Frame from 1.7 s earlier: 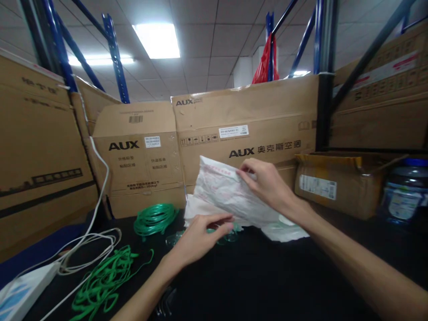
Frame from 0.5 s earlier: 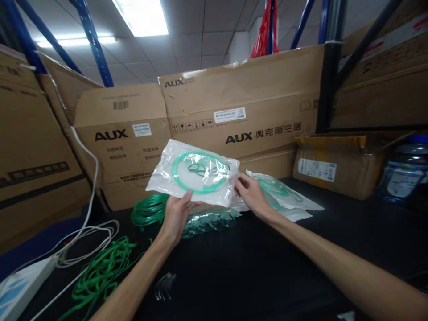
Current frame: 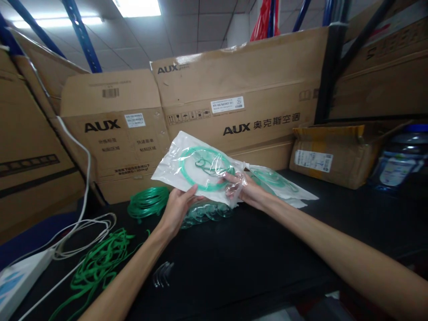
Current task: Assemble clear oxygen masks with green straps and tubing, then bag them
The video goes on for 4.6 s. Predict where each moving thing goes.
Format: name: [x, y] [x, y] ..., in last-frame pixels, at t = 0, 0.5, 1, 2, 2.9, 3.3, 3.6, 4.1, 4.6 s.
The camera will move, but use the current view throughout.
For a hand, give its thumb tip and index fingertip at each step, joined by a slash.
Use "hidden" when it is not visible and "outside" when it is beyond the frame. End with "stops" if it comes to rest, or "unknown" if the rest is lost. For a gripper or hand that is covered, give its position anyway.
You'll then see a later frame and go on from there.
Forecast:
white and clear packaging pouch: [199, 169] [198, 175] [185, 170] [210, 182] [214, 181] [214, 184] [213, 186] [220, 185] [211, 184]
coil of green tubing: [204, 169] [210, 175] [222, 171] [245, 152] [249, 147] [251, 148] [251, 148] [241, 147] [220, 229]
clear oxygen mask: [212, 166] [216, 172] [227, 168] [253, 158] [256, 154] [258, 152] [258, 152] [249, 149] [220, 228]
green elastic strap: [206, 166] [212, 171] [229, 169] [255, 154] [259, 150] [260, 148] [259, 149] [252, 150] [239, 220]
left hand: [201, 183]/[199, 179] [181, 178]/[190, 176] [166, 179]/[171, 174] [196, 185]/[194, 182] [197, 184]/[203, 177] [219, 190]/[214, 183] [223, 191]/[218, 186] [226, 163]/[220, 171] [193, 190]/[213, 209]
right hand: [224, 173]/[223, 178] [229, 167]/[230, 173] [240, 160]/[241, 166] [266, 143]/[264, 152] [271, 135]/[266, 147] [271, 134]/[266, 145] [270, 134]/[266, 145] [270, 130]/[262, 143] [247, 186]/[247, 202]

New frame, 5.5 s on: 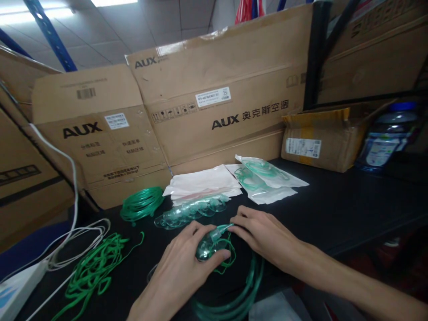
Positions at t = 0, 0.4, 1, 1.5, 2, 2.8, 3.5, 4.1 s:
coil of green tubing: [229, 281] [219, 283] [220, 284] [219, 288] [219, 288] [219, 282] [231, 274] [247, 245]
clear oxygen mask: [210, 244] [203, 237] [206, 242] [205, 243] [206, 237] [194, 231] stops
green elastic strap: [225, 255] [213, 254] [213, 261] [212, 262] [217, 257] [211, 242] [212, 237] [207, 241]
left hand: [225, 252]/[219, 229] [217, 247]/[215, 227] [217, 232]/[220, 241] [216, 233]/[219, 237] [214, 236]/[219, 234] [197, 229]/[202, 221] [198, 225]/[199, 219] [207, 222]/[208, 210]
right hand: [231, 228]/[230, 232] [221, 234]/[219, 235] [222, 240]/[226, 243] [224, 239]/[225, 247] [227, 236]/[229, 247] [222, 234]/[229, 240] [273, 293]/[250, 277] [265, 202]/[248, 204]

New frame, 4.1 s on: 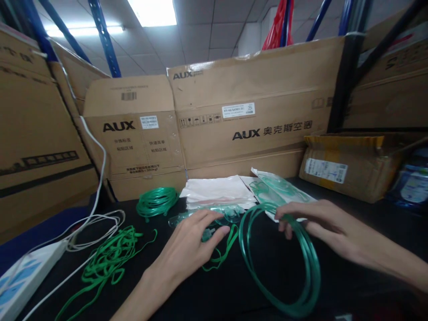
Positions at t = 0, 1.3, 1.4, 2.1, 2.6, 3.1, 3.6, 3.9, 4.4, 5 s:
coil of green tubing: [279, 259] [158, 181] [157, 190] [159, 196] stops
clear oxygen mask: [209, 235] [195, 240] [195, 240] [195, 240] [209, 249] [220, 244] [227, 236] [227, 239] stops
green elastic strap: [224, 248] [217, 241] [217, 241] [208, 249] [235, 265] [250, 268] [228, 276] [213, 276] [210, 277] [210, 282]
left hand: [228, 228]/[227, 216] [141, 180]/[144, 185] [141, 185]/[142, 190] [184, 177]/[183, 180] [212, 231]/[201, 239] [218, 249]/[234, 240] [214, 224]/[222, 218] [215, 225]/[217, 223] [220, 232]/[222, 225] [220, 236]/[219, 235]
right hand: [294, 218]/[274, 218] [231, 195]/[221, 186] [231, 197]/[220, 192] [219, 257]/[221, 251] [239, 281]/[253, 277] [226, 261]/[235, 237] [225, 248]/[206, 217] [224, 253]/[205, 217] [221, 250]/[213, 231] [220, 245]/[212, 232]

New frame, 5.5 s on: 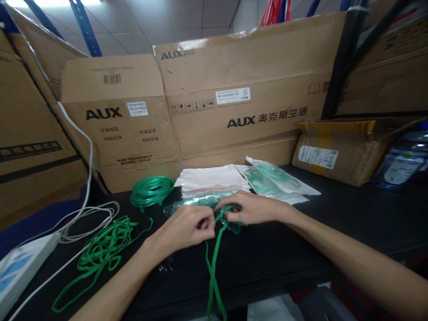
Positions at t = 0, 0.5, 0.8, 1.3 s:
clear oxygen mask: [229, 218] [228, 229] [229, 228] [232, 209]
left hand: [207, 227]/[208, 231] [218, 227]/[214, 226] [217, 224]/[209, 232] [202, 234]/[190, 243]
right hand: [228, 216]/[217, 216] [222, 230]/[211, 227] [222, 227]/[214, 226] [231, 206]/[219, 205]

